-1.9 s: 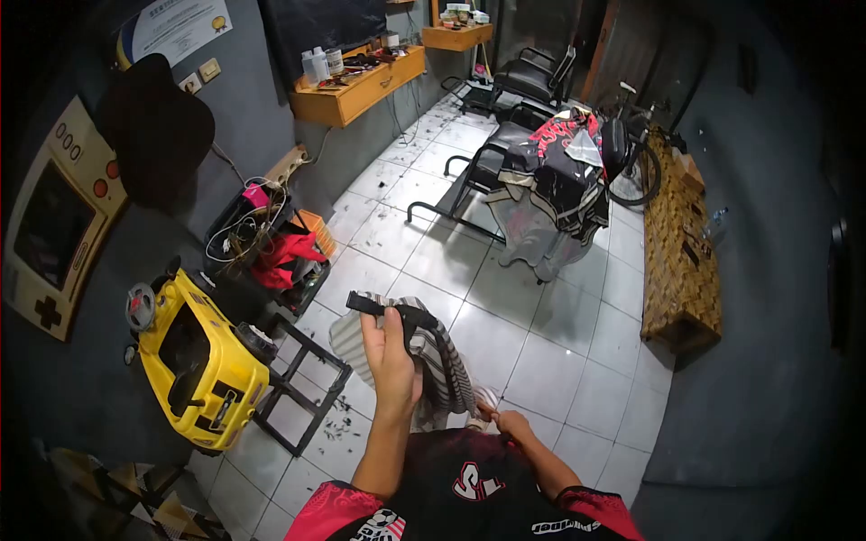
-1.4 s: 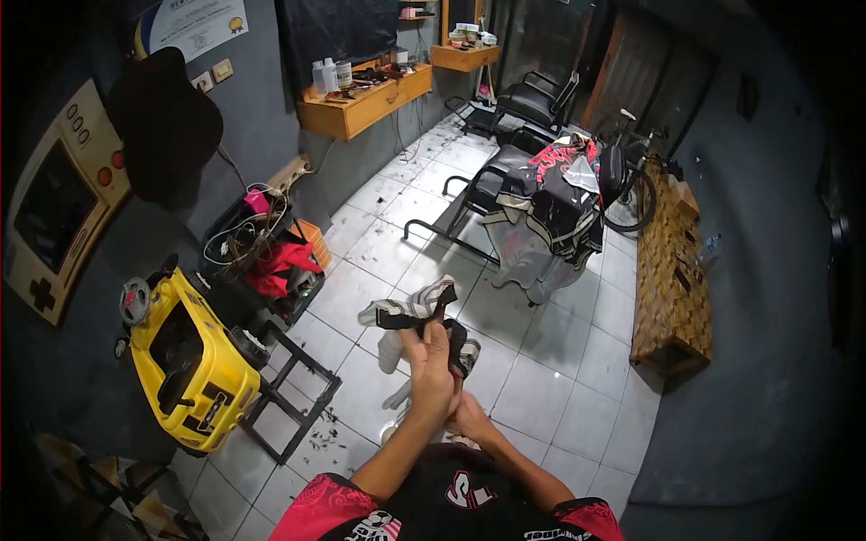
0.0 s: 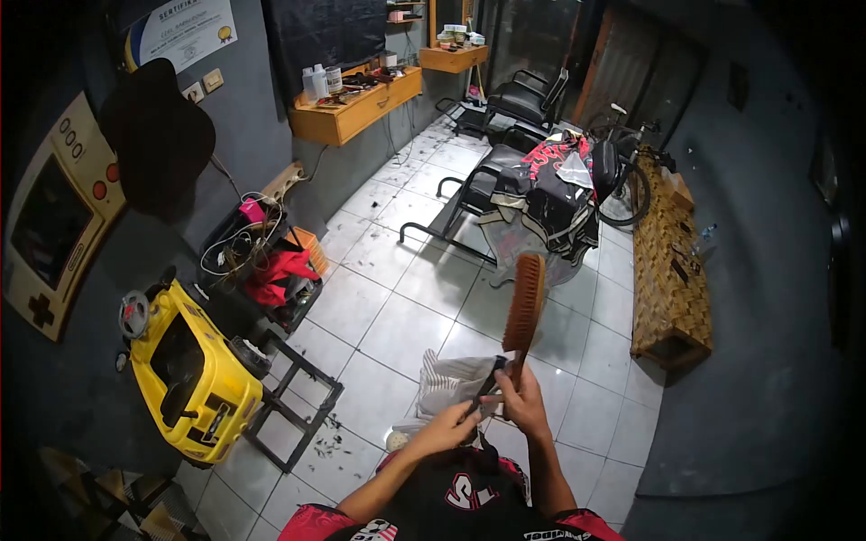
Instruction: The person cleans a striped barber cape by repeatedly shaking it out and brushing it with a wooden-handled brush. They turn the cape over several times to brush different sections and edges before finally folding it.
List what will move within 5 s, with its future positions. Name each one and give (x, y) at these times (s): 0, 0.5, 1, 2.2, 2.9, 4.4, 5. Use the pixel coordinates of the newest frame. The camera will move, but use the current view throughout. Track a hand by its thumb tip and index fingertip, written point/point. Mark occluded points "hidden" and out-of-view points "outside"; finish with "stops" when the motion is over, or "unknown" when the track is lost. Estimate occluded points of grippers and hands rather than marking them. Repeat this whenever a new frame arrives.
striped barber cape: (457, 381) (450, 390) (451, 375) (424, 361) (428, 317) (429, 354) (473, 385)
wooden-handled brush: (524, 311) (471, 416) (509, 327) (465, 417) (446, 398) (484, 316) (556, 286)
left hand: (481, 416)/(480, 418) (456, 339)/(460, 358) (444, 342)/(454, 343) (429, 342)/(408, 292) (452, 351)/(409, 312) (437, 365)/(396, 319) (460, 367)/(457, 372)
right hand: (503, 374)/(504, 379) (473, 423)/(472, 421) (514, 372)/(499, 392) (465, 421)/(476, 426) (449, 398)/(446, 408) (459, 388)/(464, 372) (511, 344)/(521, 333)

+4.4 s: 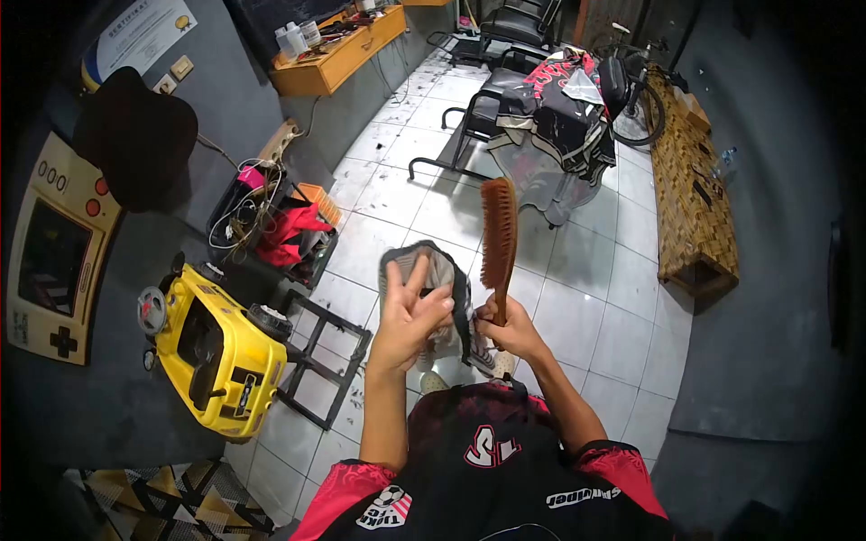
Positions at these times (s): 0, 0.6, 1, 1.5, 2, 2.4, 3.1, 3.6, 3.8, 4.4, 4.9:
striped barber cape: (440, 291) (491, 321) (478, 319) (489, 298) (454, 287) (485, 303) (475, 282) (446, 274) (472, 286) (414, 326) (471, 337)
wooden-handled brush: (498, 243) (573, 204) (489, 322) (526, 248) (503, 349) (559, 231) (545, 232) (493, 319) (526, 254) (488, 264) (614, 225)
left hand: (447, 304)/(398, 258) (476, 303)/(473, 308) (478, 235)/(479, 249) (465, 235)/(473, 237) (410, 221)/(415, 199) (487, 258)/(451, 207) (470, 248)/(365, 200) (441, 256)/(360, 215) (457, 314)/(432, 266) (462, 345)/(453, 321) (438, 340)/(439, 329)
right hand: (478, 325)/(482, 307) (529, 272)/(539, 259) (499, 340)/(501, 333) (540, 300)/(530, 318) (510, 357)/(518, 363) (550, 298)/(533, 325) (549, 291)/(536, 313) (506, 341)/(515, 346) (505, 316)/(521, 306) (489, 330)/(487, 322) (555, 313)/(555, 315)

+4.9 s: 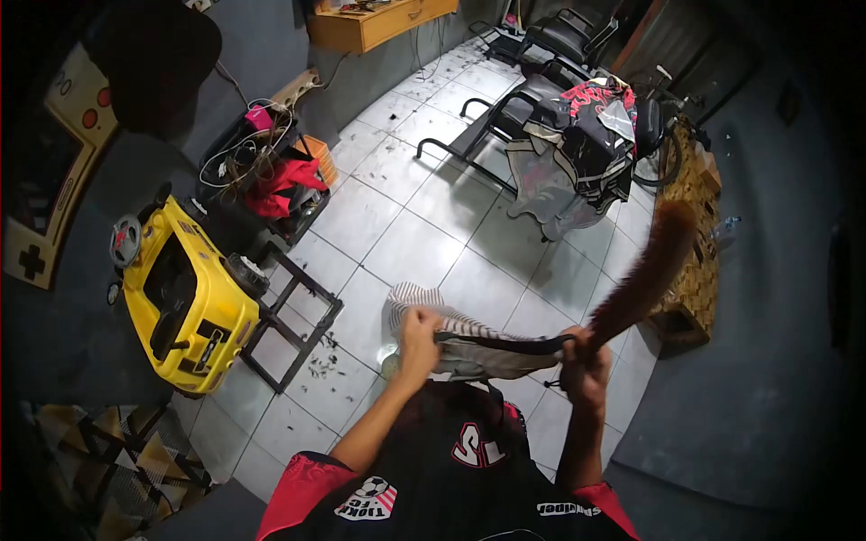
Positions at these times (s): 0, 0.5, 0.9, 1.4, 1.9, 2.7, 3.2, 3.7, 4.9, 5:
striped barber cape: (474, 345) (454, 339) (503, 257) (470, 309) (485, 290) (449, 366) (443, 372) (449, 358) (461, 339) (463, 335)
wooden-handled brush: (647, 277) (516, 362) (712, 205) (520, 334) (634, 319) (508, 380) (483, 403) (493, 355) (516, 328) (533, 287)
left hand: (432, 337)/(435, 326) (386, 319)/(388, 316) (383, 195)/(386, 152) (376, 380)/(373, 362) (384, 337)/(392, 317) (368, 408)/(369, 419) (388, 424)/(381, 426) (391, 386)/(389, 384) (374, 331)/(380, 322) (375, 296)/(385, 284)
right hand: (569, 344)/(569, 346) (543, 380)/(545, 361) (654, 263)/(674, 241) (541, 371)/(539, 359) (589, 348)/(595, 334) (521, 409)/(512, 417) (492, 420)/(492, 421) (509, 385)/(510, 383) (546, 374)/(548, 360) (564, 341)/(564, 323)

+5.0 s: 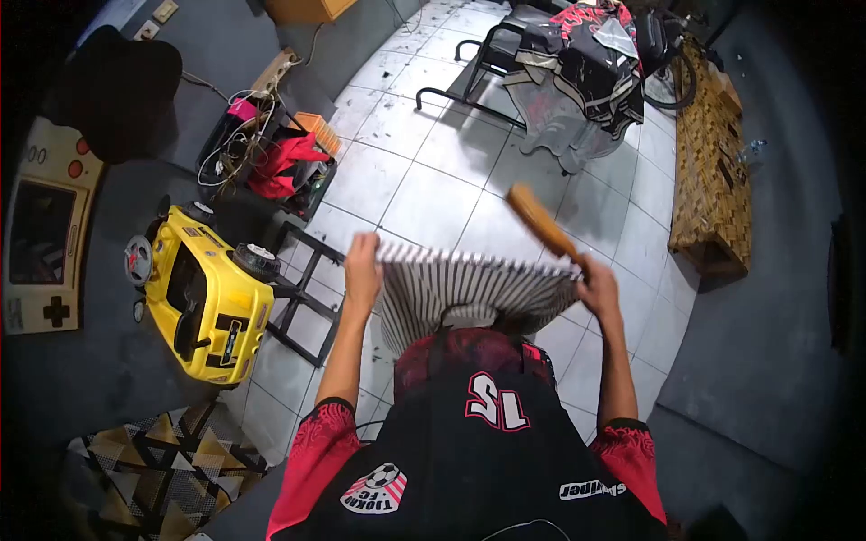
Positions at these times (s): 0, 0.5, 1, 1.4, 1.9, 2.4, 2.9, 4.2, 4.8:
striped barber cape: (467, 287) (475, 253) (504, 290) (540, 257) (607, 255) (661, 245) (681, 240) (710, 241) (683, 261)
wooden-handled brush: (541, 225) (532, 297) (628, 230) (633, 220) (597, 208) (612, 221) (601, 286) (654, 213) (606, 274)
left hand: (368, 259)/(374, 245) (393, 325)/(406, 314) (402, 263)/(402, 256) (481, 247)/(485, 245) (588, 264)/(588, 276) (639, 222)/(632, 239) (667, 180)/(667, 193) (720, 256)/(708, 258) (691, 201)/(675, 224)
right hand: (583, 283)/(582, 262) (562, 333)/(559, 324) (597, 295)/(601, 287) (598, 257)/(599, 263) (606, 269)/(596, 276) (623, 277)/(609, 276) (601, 307)/(589, 321) (655, 286)/(634, 289) (608, 311)/(596, 323)

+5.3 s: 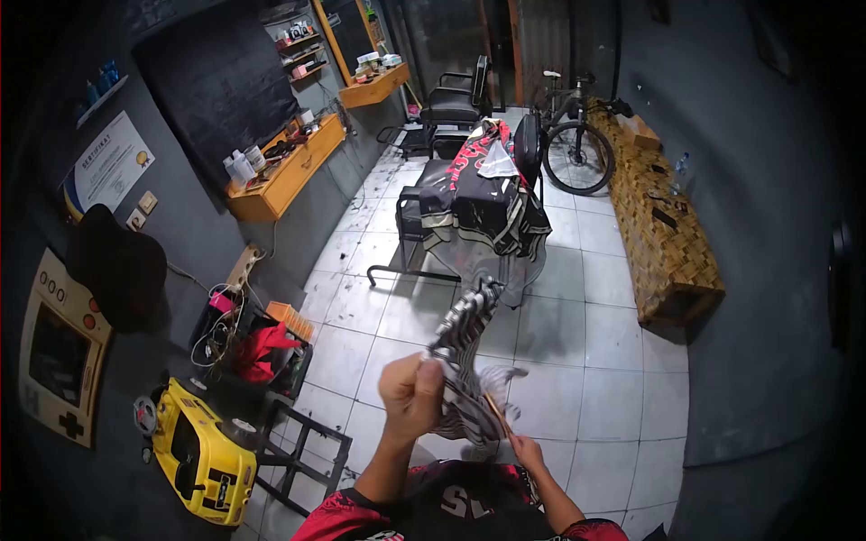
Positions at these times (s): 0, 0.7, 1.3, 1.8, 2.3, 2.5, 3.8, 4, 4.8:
striped barber cape: (463, 372) (483, 401) (455, 393) (435, 394) (454, 399) (454, 396) (430, 382) (434, 387) (399, 368)
wooden-handled brush: (498, 414) (512, 351) (525, 396) (465, 404) (503, 400) (488, 335) (513, 450) (517, 426) (512, 457)
left hand: (436, 362)/(443, 384) (490, 370)/(498, 368) (399, 350)/(414, 345) (392, 355)/(404, 344) (407, 353)/(420, 348) (425, 347)/(434, 343) (367, 329)/(373, 320) (373, 341)/(381, 339) (344, 338)/(339, 326)
right hand: (512, 437)/(514, 442) (519, 403)/(502, 414) (532, 427)/(528, 441) (489, 429)/(490, 435) (518, 427)/(516, 441) (501, 391)/(488, 402) (520, 461)/(522, 464) (525, 442)/(526, 450) (521, 464)/(525, 470)

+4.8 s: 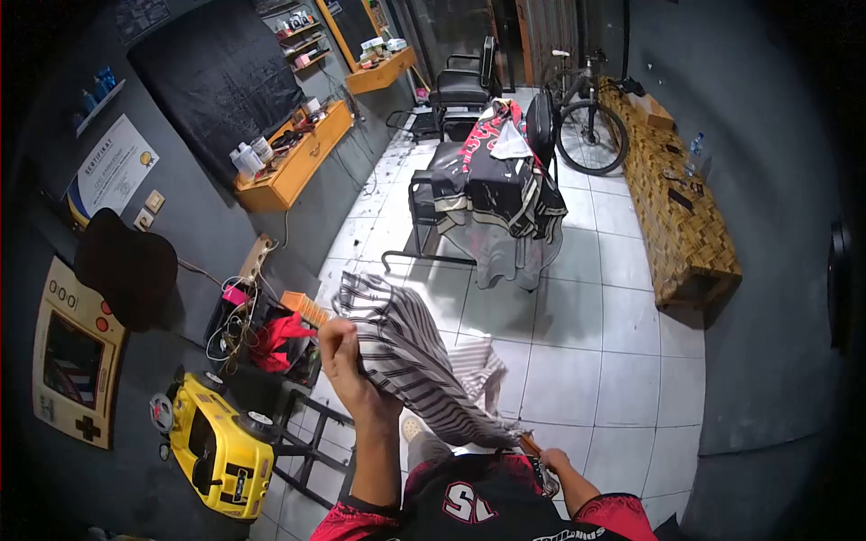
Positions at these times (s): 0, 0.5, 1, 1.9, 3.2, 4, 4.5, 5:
striped barber cape: (413, 365) (479, 400) (460, 369) (449, 396) (462, 394) (379, 378) (293, 359) (242, 355)
wooden-handled brush: (529, 445) (490, 331) (536, 435) (530, 438) (513, 334) (505, 388) (408, 389) (365, 333)
left hand: (353, 335)/(348, 323) (459, 347)/(462, 344) (398, 330)/(412, 319) (407, 333)/(419, 331) (408, 332)/(428, 339) (267, 314)/(306, 336) (204, 322)/(226, 344) (223, 327)/(238, 347)
right hand: (539, 453)/(542, 458) (509, 386)/(503, 399) (541, 443)/(546, 453) (541, 449)/(544, 455) (527, 390)/(520, 405) (523, 418)/(525, 434) (434, 410)/(438, 410) (392, 365)/(398, 386)

